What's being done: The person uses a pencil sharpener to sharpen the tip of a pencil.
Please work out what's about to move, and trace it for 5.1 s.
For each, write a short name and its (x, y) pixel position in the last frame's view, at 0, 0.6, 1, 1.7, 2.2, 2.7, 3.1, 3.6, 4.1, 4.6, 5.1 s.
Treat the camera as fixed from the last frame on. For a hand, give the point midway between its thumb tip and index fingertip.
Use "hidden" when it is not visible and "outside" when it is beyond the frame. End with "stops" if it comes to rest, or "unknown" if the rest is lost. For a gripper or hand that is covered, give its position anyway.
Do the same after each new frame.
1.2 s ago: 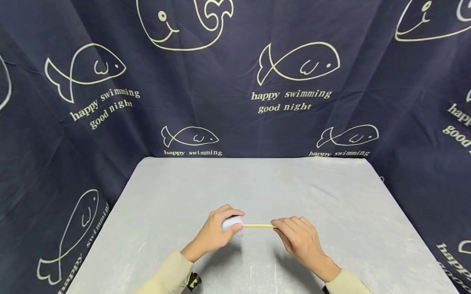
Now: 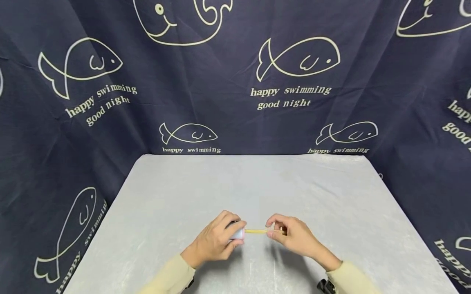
light blue pencil sharpener: (235, 232) (230, 222) (231, 222) (233, 224) (231, 218) (234, 230) (237, 234) (230, 221) (233, 226) (236, 238) (235, 235)
yellow pencil: (265, 232) (262, 223) (262, 224) (264, 223) (263, 219) (264, 227) (265, 234) (262, 220) (265, 227) (266, 237) (266, 232)
left hand: (250, 233) (245, 217) (247, 221) (247, 222) (247, 214) (249, 229) (251, 238) (245, 217) (248, 221) (251, 243) (249, 234)
right hand: (271, 235) (275, 223) (273, 225) (273, 226) (276, 219) (271, 232) (274, 239) (275, 222) (275, 224) (274, 244) (272, 236)

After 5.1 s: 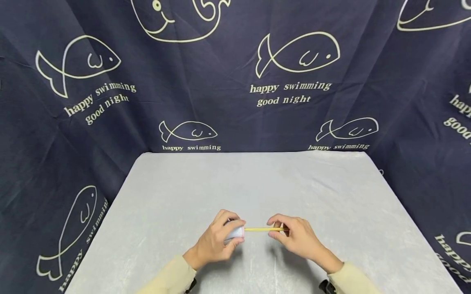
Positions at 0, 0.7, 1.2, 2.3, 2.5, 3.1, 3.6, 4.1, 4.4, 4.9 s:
light blue pencil sharpener: (235, 232) (235, 229) (236, 238) (233, 229) (235, 232) (232, 227) (233, 221) (236, 228) (235, 227) (231, 226)
left hand: (250, 231) (251, 227) (250, 242) (248, 225) (249, 235) (247, 224) (248, 218) (249, 232) (250, 226) (245, 219)
right hand: (272, 233) (275, 230) (273, 239) (274, 227) (274, 235) (272, 228) (277, 223) (275, 231) (275, 230) (276, 223)

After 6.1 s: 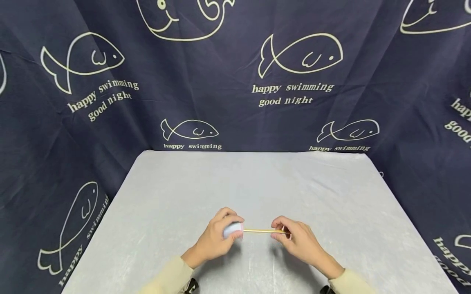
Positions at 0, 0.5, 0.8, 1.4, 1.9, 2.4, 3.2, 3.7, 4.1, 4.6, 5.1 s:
light blue pencil sharpener: (233, 230) (234, 230) (236, 230) (243, 238) (234, 224) (240, 228) (238, 233) (233, 219) (234, 224) (236, 237) (229, 222)
yellow pencil: (264, 231) (267, 231) (268, 231) (271, 238) (267, 226) (271, 228) (267, 230) (265, 219) (266, 223) (267, 236) (262, 223)
left hand: (249, 229) (249, 223) (252, 229) (258, 239) (249, 219) (255, 225) (253, 232) (247, 215) (247, 217) (250, 240) (244, 220)
right hand: (276, 235) (281, 231) (278, 236) (280, 245) (282, 226) (279, 232) (275, 232) (279, 221) (278, 223) (278, 242) (272, 223)

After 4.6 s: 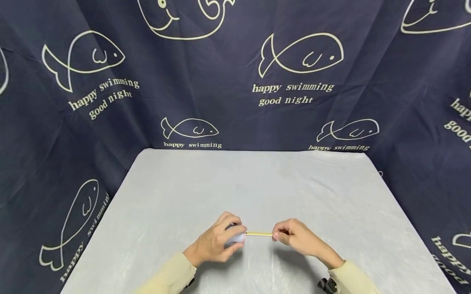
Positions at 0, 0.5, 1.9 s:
light blue pencil sharpener: (235, 235) (229, 221) (226, 208)
yellow pencil: (266, 234) (261, 222) (282, 207)
left hand: (250, 238) (243, 219) (233, 211)
right hand: (277, 241) (272, 222) (294, 219)

